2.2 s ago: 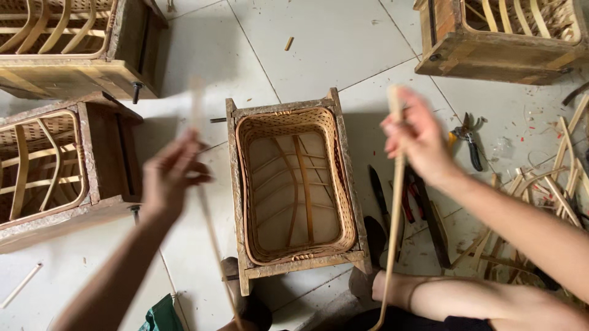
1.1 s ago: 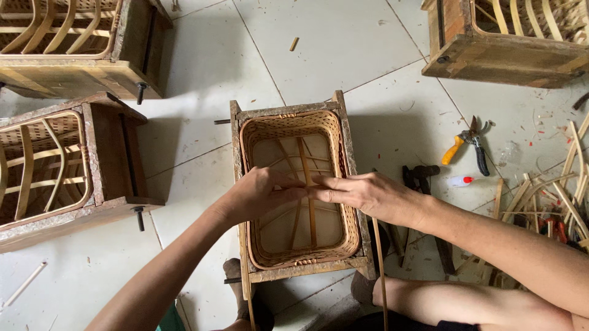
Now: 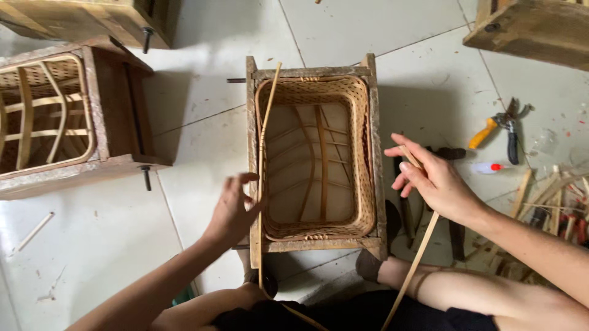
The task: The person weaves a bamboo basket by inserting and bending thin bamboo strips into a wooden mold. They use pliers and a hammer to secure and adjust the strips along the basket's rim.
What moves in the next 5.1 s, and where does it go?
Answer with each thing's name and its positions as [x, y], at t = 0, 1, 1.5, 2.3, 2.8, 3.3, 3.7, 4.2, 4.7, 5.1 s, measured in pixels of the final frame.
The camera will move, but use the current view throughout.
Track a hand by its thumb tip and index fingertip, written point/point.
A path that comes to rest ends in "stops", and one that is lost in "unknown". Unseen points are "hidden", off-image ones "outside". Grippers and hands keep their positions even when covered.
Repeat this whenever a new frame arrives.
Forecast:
long bent bamboo rim strip: [419, 257] [324, 232] [316, 241] [317, 238] [315, 240] [314, 243] [313, 243] [334, 242] [344, 245] [345, 244]
left hand: [263, 202]/[252, 173] [279, 106]/[288, 80] [285, 116]/[298, 95] [297, 105]/[297, 104] [300, 99]/[303, 112] [281, 118]/[290, 92] [280, 125]/[286, 94] [304, 219]/[308, 201] [332, 254]/[333, 245] [332, 252]/[333, 244]
right hand: [407, 170]/[401, 137] [363, 114]/[367, 86] [357, 126]/[358, 100] [355, 129]/[353, 104] [360, 126]/[358, 100] [358, 137]/[354, 107] [353, 138]/[350, 107] stops

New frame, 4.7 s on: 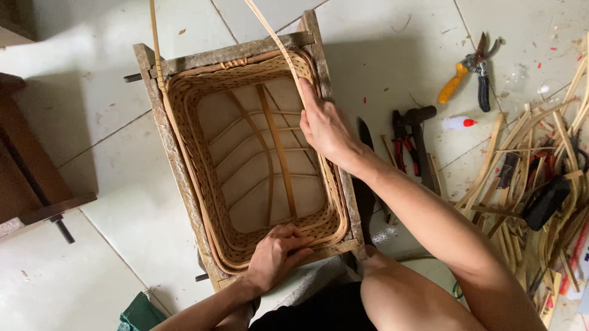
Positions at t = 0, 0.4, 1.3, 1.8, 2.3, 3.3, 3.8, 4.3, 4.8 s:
long bent bamboo rim strip: [320, 242] [321, 241] [284, 251] stops
left hand: [310, 252]/[309, 240] [309, 252]/[308, 240] [213, 34]/[238, 10] [209, 83]/[213, 79] [237, 80]/[246, 74] [233, 68]/[238, 62] [224, 68]/[245, 63] [241, 75]/[241, 66] [241, 77]/[239, 64]
right hand: [309, 119]/[303, 79] [306, 119]/[300, 78] [312, 126]/[298, 84] [291, 124]/[286, 94] [308, 117]/[308, 82] [307, 87]/[301, 47] [299, 83]/[312, 49] [291, 64]/[312, 32] [286, 64]/[311, 29]

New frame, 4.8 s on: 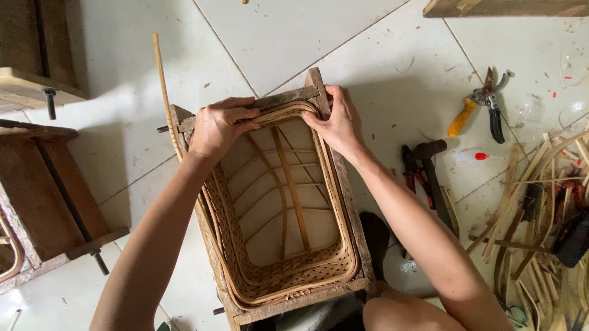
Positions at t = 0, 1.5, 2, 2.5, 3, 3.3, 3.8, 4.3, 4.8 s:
long bent bamboo rim strip: [294, 288] [304, 183] [294, 188] [293, 292] [298, 290] [299, 289] [301, 288] [345, 179] [305, 282]
short curved bamboo strip: hidden hidden hidden [547, 223] [314, 212] [321, 207] [318, 202] [282, 203] [282, 203]
left hand: [256, 123]/[255, 111] [225, 118]/[221, 107] [219, 118]/[218, 109] [243, 122]/[242, 110] [256, 118]/[256, 107] [260, 120]/[259, 108] [261, 118]/[261, 105] [260, 283]/[267, 271] [272, 306]/[272, 283]
right hand: [297, 110]/[319, 78] [401, 178]/[402, 171] [506, 183]/[515, 177] [583, 117]/[578, 118] [301, 123]/[294, 127] [296, 137]/[295, 131] [293, 143]/[290, 127] [284, 288]/[275, 268] [215, 132]/[205, 119]

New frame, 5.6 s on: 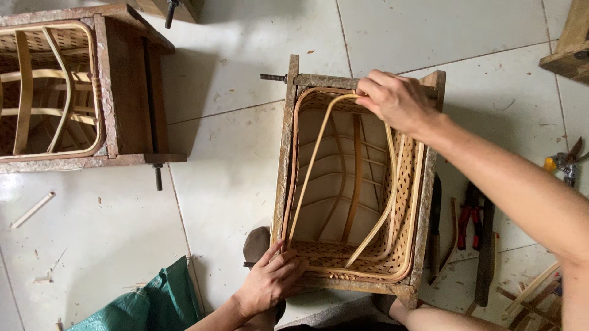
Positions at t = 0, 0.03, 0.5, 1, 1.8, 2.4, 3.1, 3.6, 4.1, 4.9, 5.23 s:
long bent bamboo rim strip: [341, 271] [341, 271] [341, 271] [342, 271] [352, 270] [352, 272] [327, 271] [334, 269] [335, 272] stops
left hand: [293, 285]/[305, 263] [291, 284]/[305, 262] [311, 248]/[307, 216] [308, 118]/[293, 78] [294, 114]/[307, 83] [294, 112]/[308, 82] [292, 110]/[299, 85] [287, 114]/[295, 87] [290, 118]/[296, 91] stops
right hand: [357, 101]/[366, 97] [354, 101]/[363, 97] [339, 100]/[337, 96] [343, 101]/[334, 94] [288, 272]/[294, 244] [291, 275]/[303, 259] [354, 292]/[354, 263] [387, 200]/[400, 192] [402, 116]/[436, 80] [366, 104]/[370, 101] [366, 102]/[371, 100]

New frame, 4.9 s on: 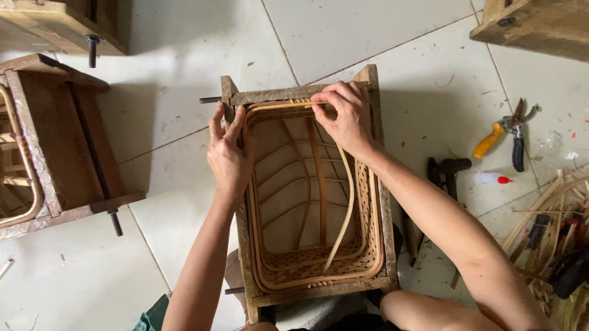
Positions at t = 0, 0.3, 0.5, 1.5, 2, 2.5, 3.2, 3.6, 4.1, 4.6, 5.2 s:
long bent bamboo rim strip: [318, 279] [319, 278] [319, 279] [316, 280] [349, 183] [351, 200] [320, 274] stops
pruning shears with yellow and black handles: [509, 130] [509, 130] [509, 130] [509, 130] [509, 130] [494, 129] [335, 163] [321, 149] [315, 144] [316, 140] [319, 139]
left hand: [245, 137]/[242, 109] [247, 136]/[240, 108] [249, 139]/[230, 105] [298, 110]/[296, 98] [282, 103]/[276, 97] [280, 106]/[275, 99] [310, 97]/[307, 89] [311, 98]/[309, 87] [311, 99]/[309, 90] [306, 98]/[305, 87] [299, 94]/[293, 85]
right hand: [314, 106]/[318, 102] [314, 104]/[318, 102] [310, 101]/[315, 100] [307, 105]/[313, 99] [438, 74]/[461, 59] [465, 136]/[509, 119] [324, 179]/[332, 180] [309, 158]/[320, 159] [298, 150]/[315, 157] [296, 142]/[314, 148] [299, 137]/[314, 146]

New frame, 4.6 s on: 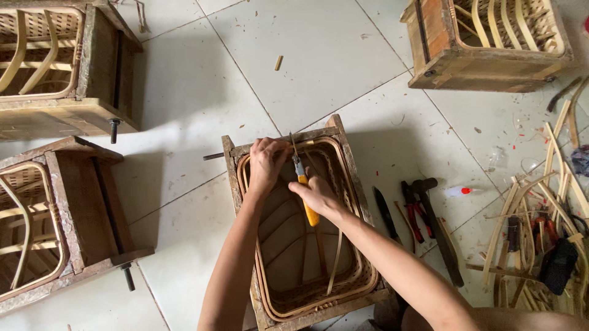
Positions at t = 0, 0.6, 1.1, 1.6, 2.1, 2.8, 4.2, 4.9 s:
short curved bamboo strip: [341, 237] [341, 237] [341, 237] [341, 237] [324, 194] [427, 181] hidden hidden
pruning shears with yellow and black handles: [303, 179] [305, 178] [304, 176] [387, 144] [381, 155] stops
left hand: [290, 145]/[287, 137] [284, 143]/[278, 136] [285, 144]/[285, 131] [293, 150]/[295, 141] [293, 149]/[294, 146] [290, 147]/[289, 143] [293, 168]/[291, 159] [293, 170]/[292, 161]
right hand: [287, 184]/[303, 187] [288, 178]/[302, 186] [288, 173]/[307, 176] [370, 142]/[392, 136] [327, 150]/[332, 156] [395, 118]/[399, 126] [308, 158]/[300, 158] [307, 158]/[301, 159]

